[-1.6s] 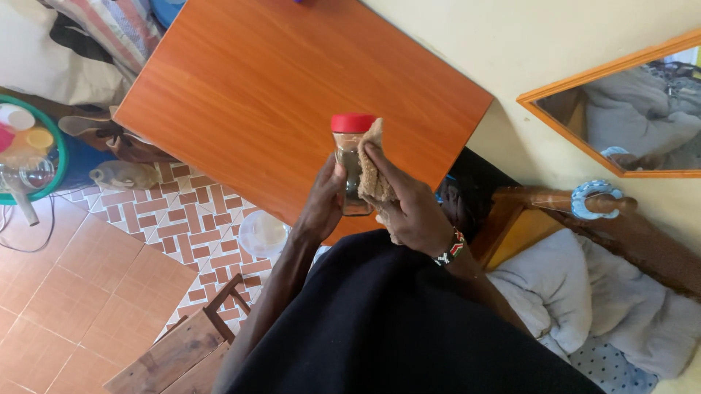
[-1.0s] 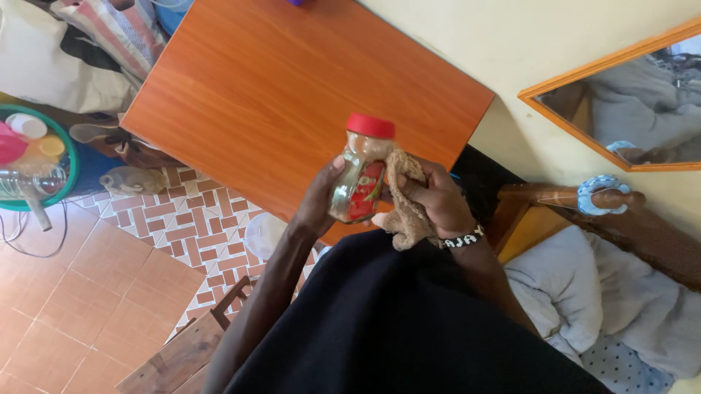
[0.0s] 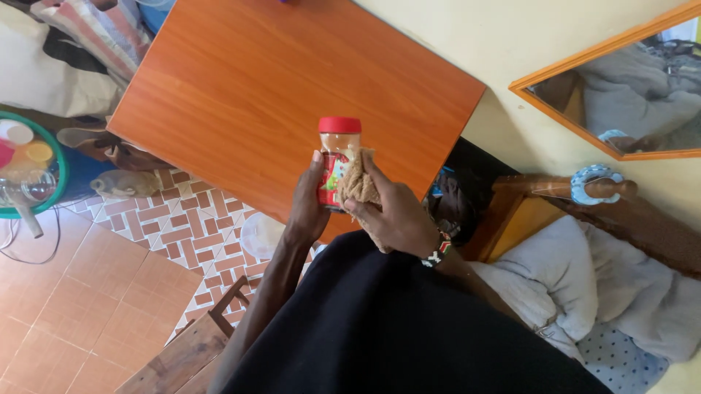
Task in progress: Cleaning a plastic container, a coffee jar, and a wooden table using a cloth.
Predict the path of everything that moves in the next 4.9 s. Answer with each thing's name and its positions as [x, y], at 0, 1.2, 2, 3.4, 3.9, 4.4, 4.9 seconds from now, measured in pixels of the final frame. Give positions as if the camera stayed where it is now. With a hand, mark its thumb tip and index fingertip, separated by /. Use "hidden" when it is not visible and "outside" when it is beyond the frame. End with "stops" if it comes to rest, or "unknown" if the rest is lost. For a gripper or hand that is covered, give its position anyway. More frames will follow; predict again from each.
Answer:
Nescafe coffee jar with red lid: [340, 163] [317, 147] [333, 139] [319, 139] [327, 146] [321, 162] [320, 165]
beige cleaning cloth: [360, 190] [340, 198] [366, 185] [377, 203] [376, 192] [376, 211] [330, 221]
left hand: [313, 153]/[352, 156] [284, 139]/[325, 136] [338, 150]/[335, 133] [298, 146]/[330, 138] [302, 155]/[337, 141] [281, 150]/[338, 152] [284, 149]/[325, 143]
right hand: [350, 205]/[370, 155] [340, 232]/[337, 161] [350, 211]/[387, 146] [371, 220]/[367, 181] [364, 200]/[377, 174] [365, 206]/[373, 191] [319, 215]/[326, 197]

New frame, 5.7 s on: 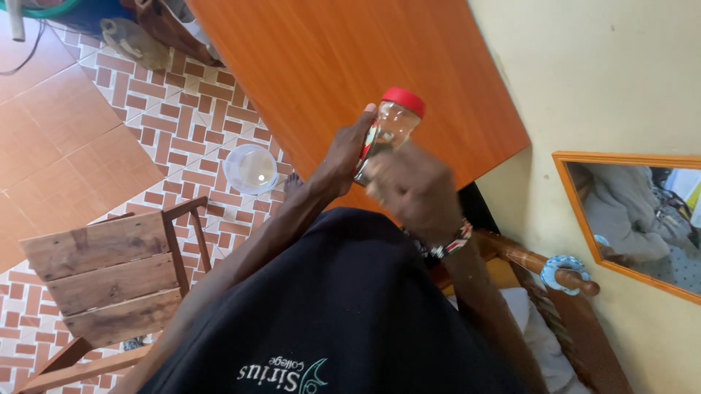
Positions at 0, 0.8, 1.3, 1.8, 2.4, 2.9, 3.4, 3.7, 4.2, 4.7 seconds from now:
Nescafe coffee jar with red lid: [387, 138] [407, 151] [401, 146] [386, 136] [384, 132] [385, 142] [389, 154] [364, 146] [374, 141] [370, 139]
beige cleaning cloth: [383, 181] [432, 153] [433, 175] [391, 191] [396, 175] [400, 178] [419, 159] [383, 196] [401, 150] [383, 174]
left hand: [368, 106]/[388, 134] [393, 109]/[408, 143] [387, 109]/[397, 146] [367, 103]/[387, 130] [360, 104]/[395, 119] [366, 115]/[395, 137] [376, 120]/[395, 147] [340, 111]/[374, 130] [367, 110]/[387, 127] [351, 107]/[374, 120]
right hand: [378, 169]/[381, 155] [428, 143]/[433, 138] [424, 160]/[430, 147] [380, 187]/[381, 177] [386, 173]/[389, 158] [380, 181]/[381, 165] [410, 146]/[414, 138] [372, 193]/[369, 183] [389, 170]/[387, 150] [376, 182]/[377, 168]

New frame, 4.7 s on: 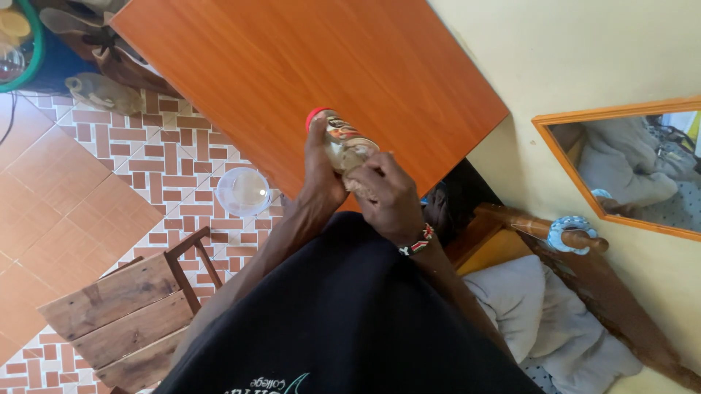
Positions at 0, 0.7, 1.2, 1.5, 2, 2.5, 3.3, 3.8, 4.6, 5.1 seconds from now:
Nescafe coffee jar with red lid: [344, 143] [360, 119] [387, 142] [394, 137] [394, 141] [400, 142] [394, 169] [378, 153] [364, 122] [372, 5]
beige cleaning cloth: [359, 177] [396, 139] [428, 153] [457, 151] [434, 158] [440, 146] [408, 183] [412, 171] [419, 146] [416, 109]
left hand: [318, 116]/[345, 123] [341, 105]/[364, 103] [361, 139]/[378, 123] [410, 176]/[401, 115] [412, 181]/[398, 116] [416, 158]/[399, 117] [413, 168]/[390, 143] [379, 133]/[382, 128] [385, 119]/[360, 106] [386, 13]/outside
right hand: [354, 186]/[351, 173] [393, 156]/[419, 115] [432, 123]/[434, 116] [464, 135]/[464, 127] [432, 138]/[457, 129] [446, 155]/[444, 116] [431, 163]/[419, 157] [413, 174]/[406, 174] [429, 124]/[417, 123] [402, 92]/[419, 84]

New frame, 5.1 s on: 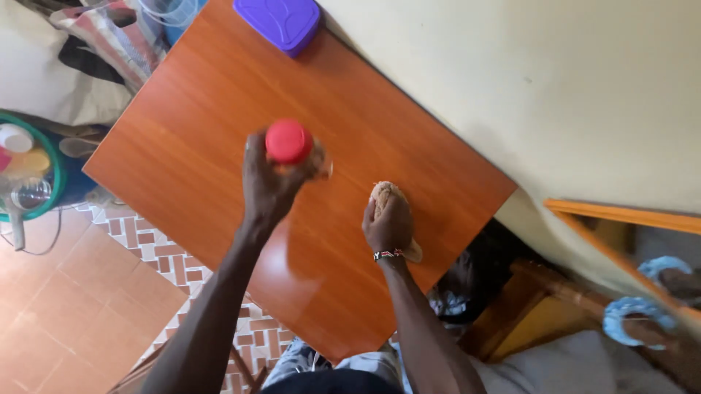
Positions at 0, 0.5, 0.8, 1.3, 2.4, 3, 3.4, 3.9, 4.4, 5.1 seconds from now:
Nescafe coffee jar with red lid: [300, 153] [319, 29] [332, 21] stops
beige cleaning cloth: [389, 211] [386, 186] [385, 188] [386, 190] [348, 135] [327, 166] [249, 115] [386, 183] [313, 244] [405, 208]
left hand: [315, 160]/[280, 130] [323, 40]/outside [332, 36]/outside [332, 41]/outside [283, 204]/[243, 207] [282, 205]/[239, 206] [287, 202]/[244, 204] [293, 201]/[247, 206] [263, 218]/[255, 204] [239, 268]/[262, 272]
right hand: [371, 196]/[388, 184] [366, 174]/[382, 171] [368, 175]/[383, 175] [368, 178]/[382, 177] [321, 131]/[346, 112] [315, 184]/[322, 153] [237, 131]/[240, 100] [372, 181]/[388, 160] [311, 249]/[322, 225] [385, 211]/[408, 193]

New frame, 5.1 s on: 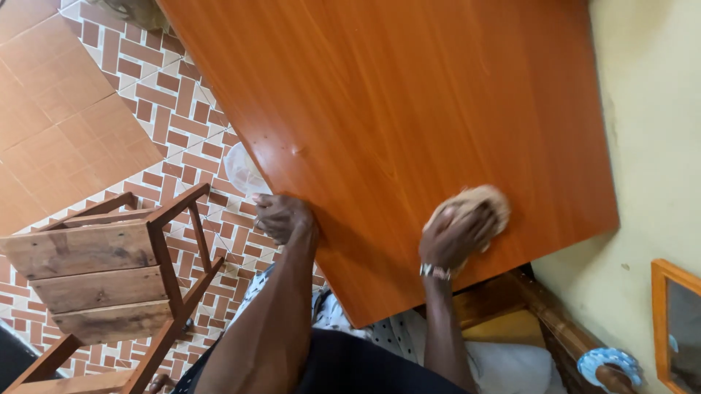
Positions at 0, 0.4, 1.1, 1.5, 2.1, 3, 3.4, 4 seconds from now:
beige cleaning cloth: [471, 217] [389, 62] [444, 71] [405, 38] [349, 40] [369, 66] [369, 66] [363, 71]
left hand: [255, 195]/[274, 205] [259, 203]/[269, 210] [274, 198]/[261, 198] [323, 157]/[285, 134] [344, 152]/[301, 132] [343, 151]/[300, 127] [341, 151]/[298, 127] [410, 51]/[398, 17]
right hand: [446, 208]/[480, 201] [357, 92]/[388, 60] [410, 65]/[446, 40] [375, 40]/[406, 12] [335, 71]/[347, 31] [419, 69]/[443, 48] [419, 86]/[454, 55] [421, 78]/[454, 51]

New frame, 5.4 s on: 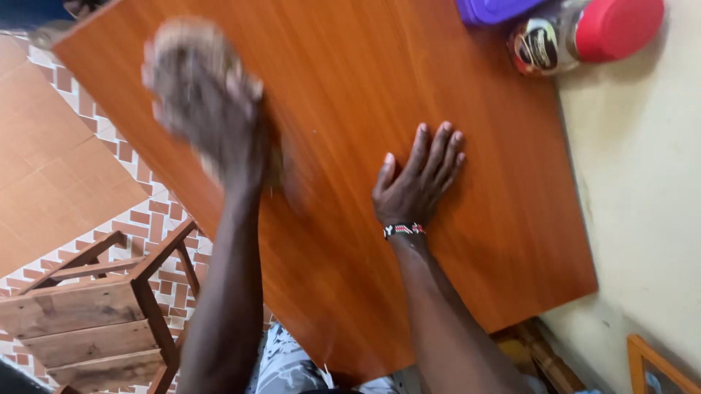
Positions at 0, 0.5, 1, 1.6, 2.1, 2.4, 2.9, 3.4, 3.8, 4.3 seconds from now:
beige cleaning cloth: [205, 85] [299, 210] [272, 157] [234, 85] [254, 219] [182, 91] [250, 240] [315, 145] [213, 158] [308, 237]
left hand: [245, 86]/[191, 58] [321, 210]/[309, 179] unknown
right hand: [390, 154]/[426, 126] [388, 157]/[427, 128] [382, 169]/[417, 140] [382, 163]/[417, 134] [384, 164]/[419, 136] [384, 164]/[419, 135] [392, 165]/[428, 136] [392, 169]/[427, 141] [388, 165]/[424, 137] [392, 160]/[426, 132]

